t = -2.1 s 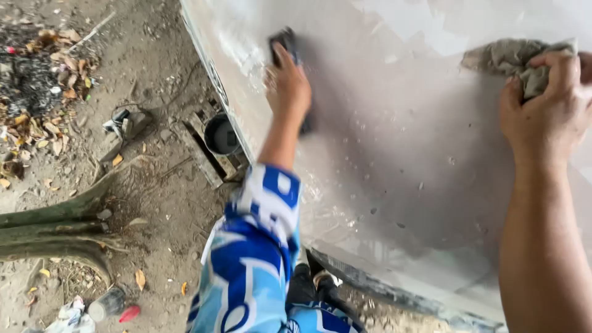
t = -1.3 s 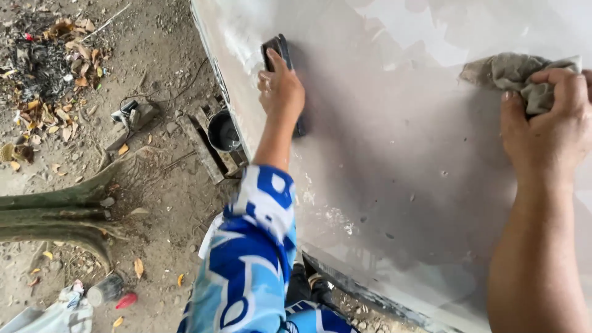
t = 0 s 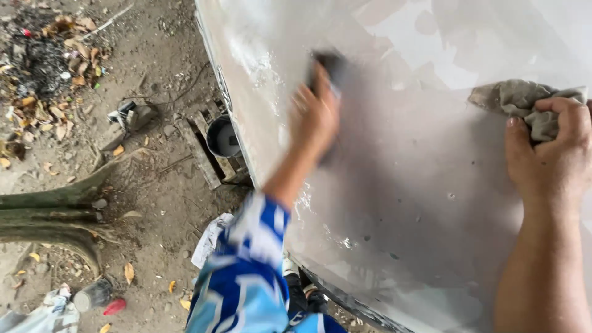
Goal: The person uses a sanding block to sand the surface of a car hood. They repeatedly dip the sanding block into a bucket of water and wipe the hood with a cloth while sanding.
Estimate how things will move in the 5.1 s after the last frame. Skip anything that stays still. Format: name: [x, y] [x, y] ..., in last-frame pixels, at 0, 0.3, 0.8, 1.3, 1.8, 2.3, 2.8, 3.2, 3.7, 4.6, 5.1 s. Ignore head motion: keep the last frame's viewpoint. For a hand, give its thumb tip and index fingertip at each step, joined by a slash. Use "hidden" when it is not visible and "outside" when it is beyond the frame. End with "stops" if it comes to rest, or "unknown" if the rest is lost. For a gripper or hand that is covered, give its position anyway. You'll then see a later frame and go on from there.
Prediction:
dark sanding block: [323, 107] [294, 67] [302, 92] [314, 142] [329, 157] [330, 181] [366, 112] [362, 108] [328, 160] [313, 119] [330, 118]
crumpled grey cloth: [529, 105] [528, 107] [528, 107] [527, 109] [527, 110] [540, 116] [470, 57] [518, 67] stops
left hand: [336, 97]/[318, 70] [305, 53]/[284, 28] [312, 80]/[294, 51] [327, 136]/[315, 107] [337, 148]/[330, 115] [347, 187]/[345, 154] [365, 87]/[352, 50] [321, 85]/[296, 58] [278, 99]/[259, 75] [267, 97]/[255, 74] [266, 100]/[255, 78]
right hand: [523, 135]/[543, 122] [521, 135]/[542, 123] [520, 135]/[542, 121] [514, 126]/[544, 108] [508, 124]/[545, 101] [526, 137]/[547, 136] [458, 51]/[505, 26] [342, 101]/[392, 76] [316, 174]/[322, 139] [307, 134]/[296, 96] [319, 134]/[320, 93]

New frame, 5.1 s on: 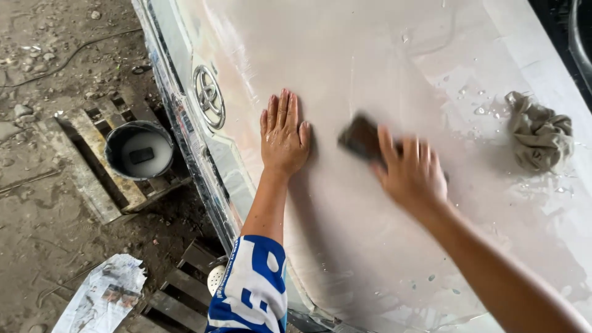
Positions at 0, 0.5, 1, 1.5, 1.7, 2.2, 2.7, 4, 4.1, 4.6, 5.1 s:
dark sanding block: [392, 154] [395, 147] [401, 149] [384, 148] [389, 33] [414, 30] [426, 35] [381, 69] [377, 28] [373, 31] [381, 39]
right hand: [372, 169]/[382, 128] [378, 147]/[393, 106] [378, 166]/[391, 126] [363, 161]/[371, 119] [363, 37]/outside [391, 30]/outside [404, 32]/outside [360, 74]/[376, 33] [352, 36]/outside [351, 34]/outside [361, 44]/[385, 5]

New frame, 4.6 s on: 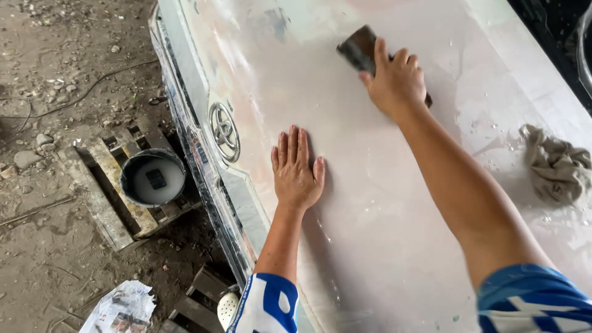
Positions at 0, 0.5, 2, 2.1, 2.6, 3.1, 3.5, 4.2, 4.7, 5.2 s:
dark sanding block: [384, 71] [392, 79] [385, 114] [392, 196] [387, 195] [394, 231] [378, 167] [402, 268] [421, 308] [435, 307]
left hand: [319, 159]/[300, 131] [319, 160]/[299, 131] [310, 154]/[294, 128] [310, 152]/[293, 127] [347, 242]/[320, 204] [329, 228]/[307, 200] [324, 229]/[307, 201] [319, 229]/[306, 201] [316, 232]/[300, 206] [352, 276]/[335, 245]
right hand: [362, 74]/[384, 39] [372, 83]/[395, 48] [368, 125]/[380, 84] [373, 203]/[382, 163] [369, 208]/[376, 167] [377, 244]/[379, 205] [361, 180]/[363, 140] [384, 284]/[381, 245] [400, 321]/[391, 284] [411, 322]/[410, 287]

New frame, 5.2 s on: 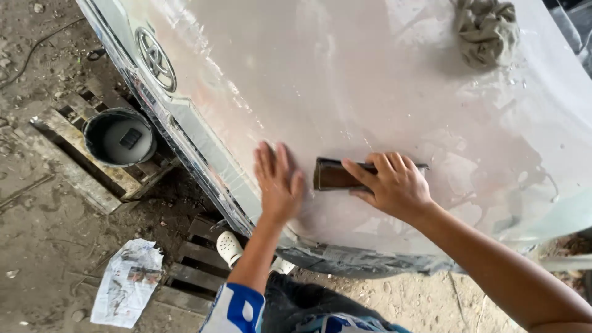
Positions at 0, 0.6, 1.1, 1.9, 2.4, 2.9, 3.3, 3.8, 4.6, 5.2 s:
dark sanding block: [368, 175] [356, 141] [369, 158] [362, 170] [366, 169] [362, 159] [342, 81] [328, 55] [325, 128] [354, 65]
left hand: [301, 171]/[279, 145] [347, 135]/[334, 121] [357, 149]/[346, 137] [355, 163]/[344, 149] [358, 161]/[344, 150] [353, 149]/[342, 136] [329, 67]/[325, 64] [313, 44]/[305, 39] [312, 108]/[305, 95] [343, 48]/[337, 42]
right hand: [351, 195]/[343, 162] [358, 153]/[363, 120] [363, 163]/[379, 139] [366, 177]/[372, 151] [370, 176]/[381, 149] [371, 176]/[374, 139] [341, 100]/[353, 72] [329, 71]/[339, 49] [321, 137]/[328, 107] [347, 83]/[363, 54]

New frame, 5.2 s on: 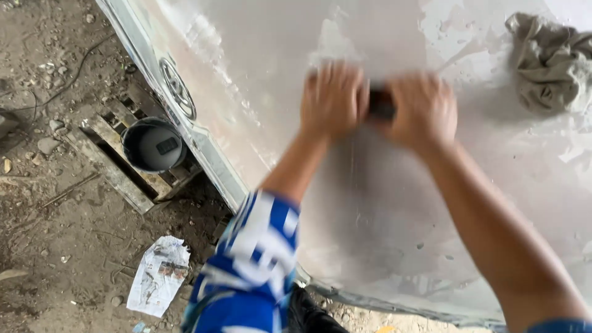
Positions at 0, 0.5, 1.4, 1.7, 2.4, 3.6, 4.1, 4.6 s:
dark sanding block: [376, 102] [404, 90] [354, 196] [342, 114] [323, 185] [323, 5] outside outside
left hand: [364, 85]/[357, 78] [391, 73]/[383, 71] [343, 190]/[337, 173] [328, 116]/[323, 113] [313, 170]/[307, 156] outside outside outside
right hand: [368, 119]/[387, 88] [394, 104]/[415, 77] [360, 210]/[367, 180] [338, 139]/[351, 111] [322, 192]/[332, 166] [320, 28]/outside [313, 18]/outside [289, 12]/outside

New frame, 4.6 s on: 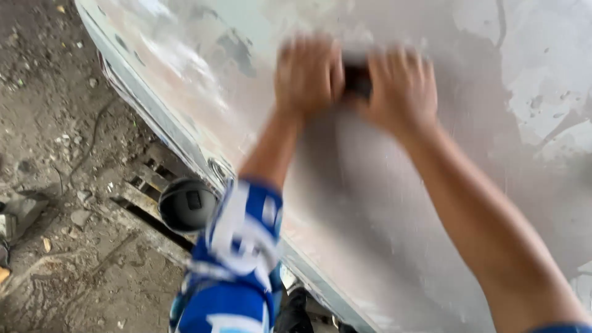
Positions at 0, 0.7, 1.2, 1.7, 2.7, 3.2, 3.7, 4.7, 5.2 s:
dark sanding block: [354, 80] [325, 118] [313, 129] [298, 136] [322, 117] [350, 127] [368, 118] [390, 114] [393, 88]
left hand: [337, 61]/[333, 58] [312, 113]/[308, 108] [295, 121]/[292, 116] [278, 124]/[276, 114] [306, 105]/[304, 100] [332, 111]/[328, 107] [351, 98]/[350, 87] [380, 96]/[378, 89] [372, 88]/[367, 85]
right hand: [350, 99]/[372, 66] [325, 137]/[336, 104] [318, 142]/[319, 107] [303, 141]/[302, 109] [325, 133]/[333, 98] [347, 137]/[361, 102] [360, 129]/[380, 94] [386, 128]/[411, 99] [381, 126]/[401, 90]

